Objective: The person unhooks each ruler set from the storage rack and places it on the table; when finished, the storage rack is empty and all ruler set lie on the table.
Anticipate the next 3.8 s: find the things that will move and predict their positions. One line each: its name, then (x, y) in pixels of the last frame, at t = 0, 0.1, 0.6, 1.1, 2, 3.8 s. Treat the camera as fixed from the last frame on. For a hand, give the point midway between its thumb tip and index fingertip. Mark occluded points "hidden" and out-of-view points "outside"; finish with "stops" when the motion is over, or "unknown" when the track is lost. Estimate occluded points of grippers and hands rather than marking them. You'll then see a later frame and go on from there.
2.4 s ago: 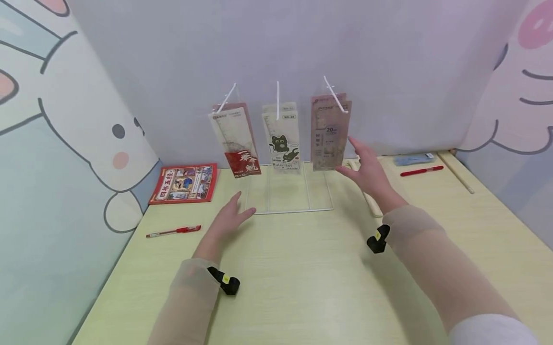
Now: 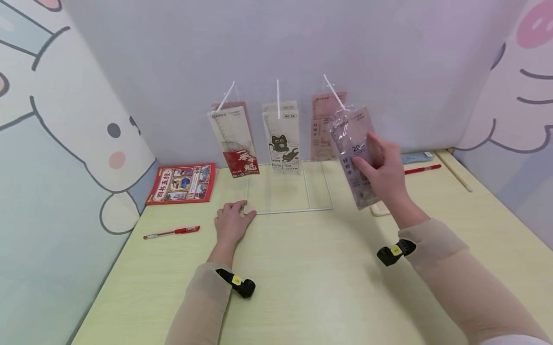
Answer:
purple ruler set: (358, 158) (358, 158) (379, 158) (423, 181) (486, 226) hidden
right hand: (365, 143) (366, 145) (387, 142) (432, 159) (498, 205) unknown

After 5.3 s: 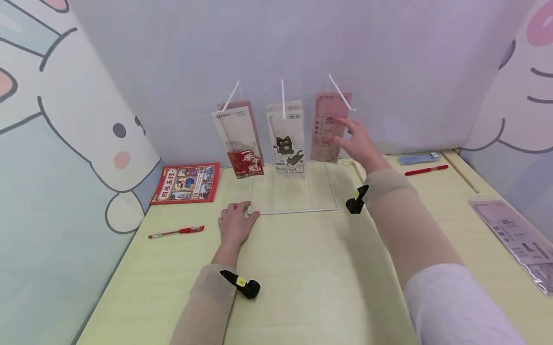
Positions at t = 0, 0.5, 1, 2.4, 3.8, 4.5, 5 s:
pink ruler set: (330, 128) (341, 135) (345, 140) (365, 155) (423, 179) (455, 212) (462, 232)
right hand: (335, 125) (344, 123) (348, 128) (368, 142) (429, 153) (458, 184) (463, 206)

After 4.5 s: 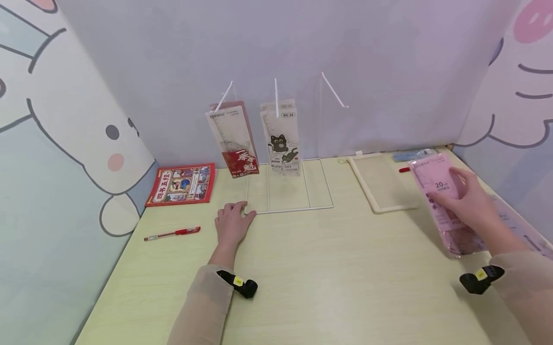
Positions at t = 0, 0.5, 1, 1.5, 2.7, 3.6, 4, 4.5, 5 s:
pink ruler set: (447, 205) (454, 224) (463, 236) (469, 244) stops
white ruler set with black cats: (281, 143) (281, 143) (281, 143) (281, 143) (281, 143) (281, 143) (284, 144) (300, 149) (306, 157)
right hand: (449, 178) (455, 200) (460, 213) (468, 223) (418, 193) (295, 158) (287, 150) (304, 142) (311, 145)

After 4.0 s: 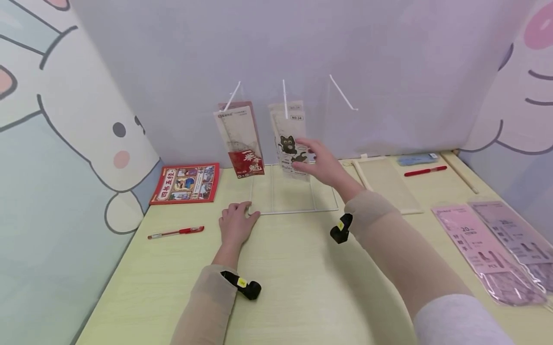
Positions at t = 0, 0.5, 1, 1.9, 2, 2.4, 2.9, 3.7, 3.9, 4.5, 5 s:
white ruler set with black cats: (290, 146) (307, 150) (313, 158) (316, 161) (318, 161) (336, 171) (358, 182) (412, 220) (419, 229) (439, 269) (442, 273)
right hand: (294, 151) (311, 144) (319, 147) (325, 152) (326, 152) (343, 158) (362, 169) (411, 205) (418, 214) (432, 253) (432, 255)

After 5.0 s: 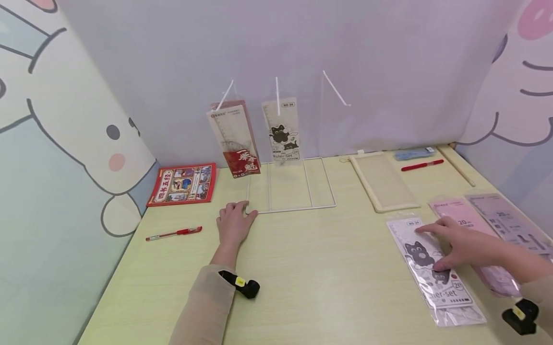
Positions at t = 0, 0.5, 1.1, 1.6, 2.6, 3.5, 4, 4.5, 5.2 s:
white ruler set with black cats: (433, 269) (433, 286) stops
white ruler set with black cats: (282, 131) (282, 131) (282, 131) (281, 134) (304, 140) (307, 148) (313, 157) (323, 164) (346, 204)
right hand: (428, 250) (373, 197) (304, 153) (287, 140) (309, 125) (315, 136) (320, 142) (329, 150) (347, 190)

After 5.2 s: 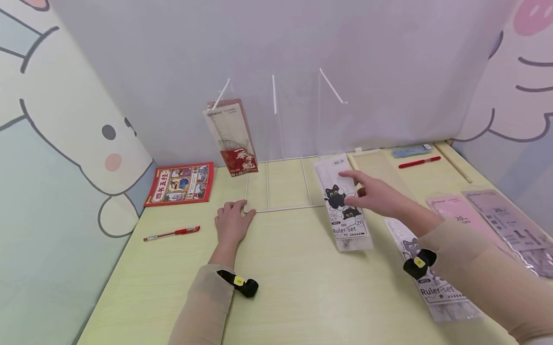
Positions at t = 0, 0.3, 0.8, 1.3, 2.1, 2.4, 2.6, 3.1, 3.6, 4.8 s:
white ruler set with black cats: (343, 202) (358, 218) (365, 243) (368, 248) (365, 268) stops
red and white ruler set: (232, 140) (232, 140) (232, 140) (232, 140) (232, 140) (232, 140) (232, 140) (232, 140) (232, 140) (248, 141)
right hand: (344, 188) (360, 204) (365, 229) (367, 235) (314, 188) (292, 176) (279, 169) (248, 158) (241, 155) (255, 138)

